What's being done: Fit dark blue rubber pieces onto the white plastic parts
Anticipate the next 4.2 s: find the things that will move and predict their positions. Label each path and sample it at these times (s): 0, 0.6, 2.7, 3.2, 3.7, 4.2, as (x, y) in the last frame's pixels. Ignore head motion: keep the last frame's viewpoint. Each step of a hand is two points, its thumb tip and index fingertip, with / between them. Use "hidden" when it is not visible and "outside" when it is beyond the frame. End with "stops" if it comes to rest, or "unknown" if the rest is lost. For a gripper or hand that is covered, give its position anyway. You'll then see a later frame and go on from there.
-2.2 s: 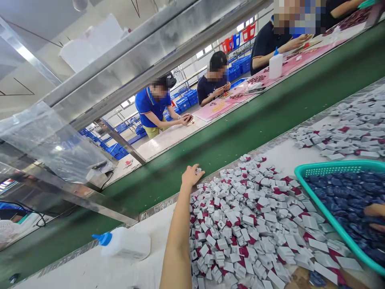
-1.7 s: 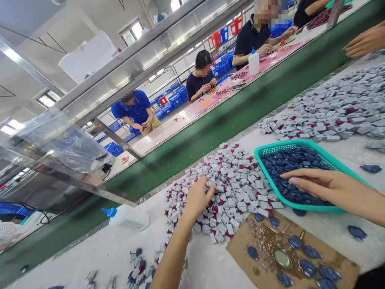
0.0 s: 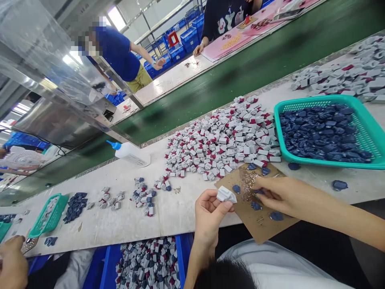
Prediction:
white plastic part: (226, 194) (247, 201) hidden hidden hidden hidden
dark blue rubber piece: (259, 191) (263, 201) hidden hidden hidden hidden
left hand: (234, 201)/(225, 197) (261, 210)/(242, 200) (251, 90)/(246, 88) unknown
right hand: (258, 195)/(262, 199) (262, 202)/(264, 208) (341, 128)/(322, 133) unknown

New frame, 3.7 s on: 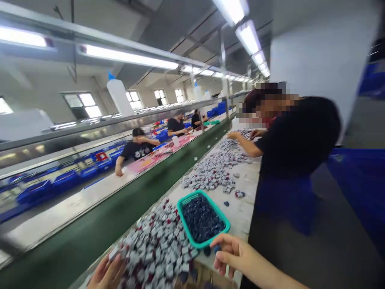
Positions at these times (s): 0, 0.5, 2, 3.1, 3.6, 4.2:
dark blue rubber piece: (217, 248) hidden outside outside outside outside
right hand: (214, 251)/(211, 251) (205, 275)/(207, 270) outside outside outside outside

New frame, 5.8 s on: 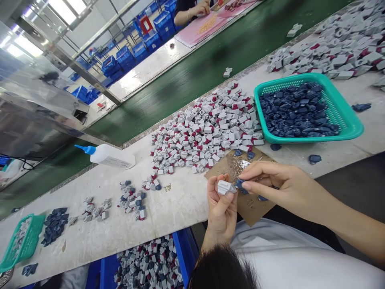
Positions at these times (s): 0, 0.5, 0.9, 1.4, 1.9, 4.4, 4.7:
white plastic part: (226, 188) (234, 191) (233, 192) (228, 185) (220, 182) hidden hidden
dark blue rubber piece: (241, 185) (243, 190) (240, 180) (237, 166) (234, 179) hidden hidden
left hand: (232, 193)/(214, 179) (241, 196)/(225, 190) (231, 193)/(239, 188) (218, 180)/(230, 185) (209, 177)/(223, 182) unknown
right hand: (239, 184)/(238, 182) (240, 187)/(242, 190) (239, 191)/(243, 194) (232, 159)/(232, 162) (234, 182)/(235, 179) (216, 131)/(202, 154) unknown

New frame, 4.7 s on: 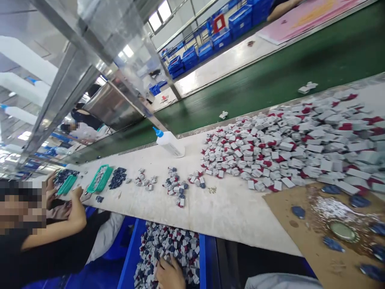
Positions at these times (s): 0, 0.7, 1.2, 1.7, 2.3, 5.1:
white plastic part: (223, 115) (213, 116) (198, 113) (226, 135) (303, 218) hidden
dark blue rubber piece: hidden hidden outside outside (375, 231) hidden
white plastic part: (308, 87) (308, 87) (308, 87) (308, 87) (308, 87) (217, 140)

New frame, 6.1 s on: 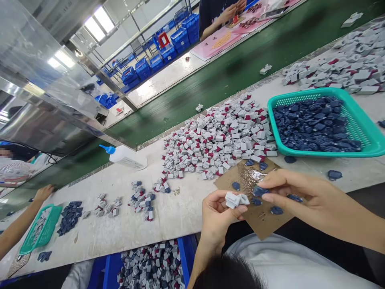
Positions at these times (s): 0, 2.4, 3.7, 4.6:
white plastic part: (199, 107) hidden (226, 192) (241, 200)
right hand: (262, 194)/(257, 189) (312, 129)/(304, 131) (260, 187)/(260, 194) (258, 196)/(256, 193)

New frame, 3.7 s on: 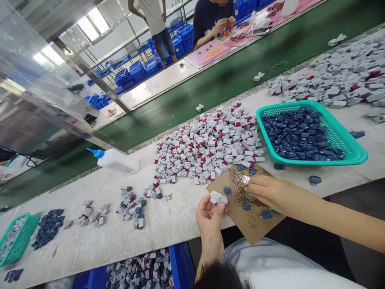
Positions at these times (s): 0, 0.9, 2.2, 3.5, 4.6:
white plastic part: (218, 197) (233, 206) (242, 219) (231, 202) (192, 188)
dark blue rubber piece: hidden (246, 202) hidden (241, 210) (194, 187)
left hand: (223, 201)/(214, 195) (248, 217)/(229, 201) (254, 228)/(244, 214) (225, 195)/(238, 195) (177, 177)/(190, 184)
right hand: (250, 192)/(250, 199) (248, 202)/(246, 199) (251, 215)/(264, 228) (218, 165)/(216, 195) (169, 138)/(166, 169)

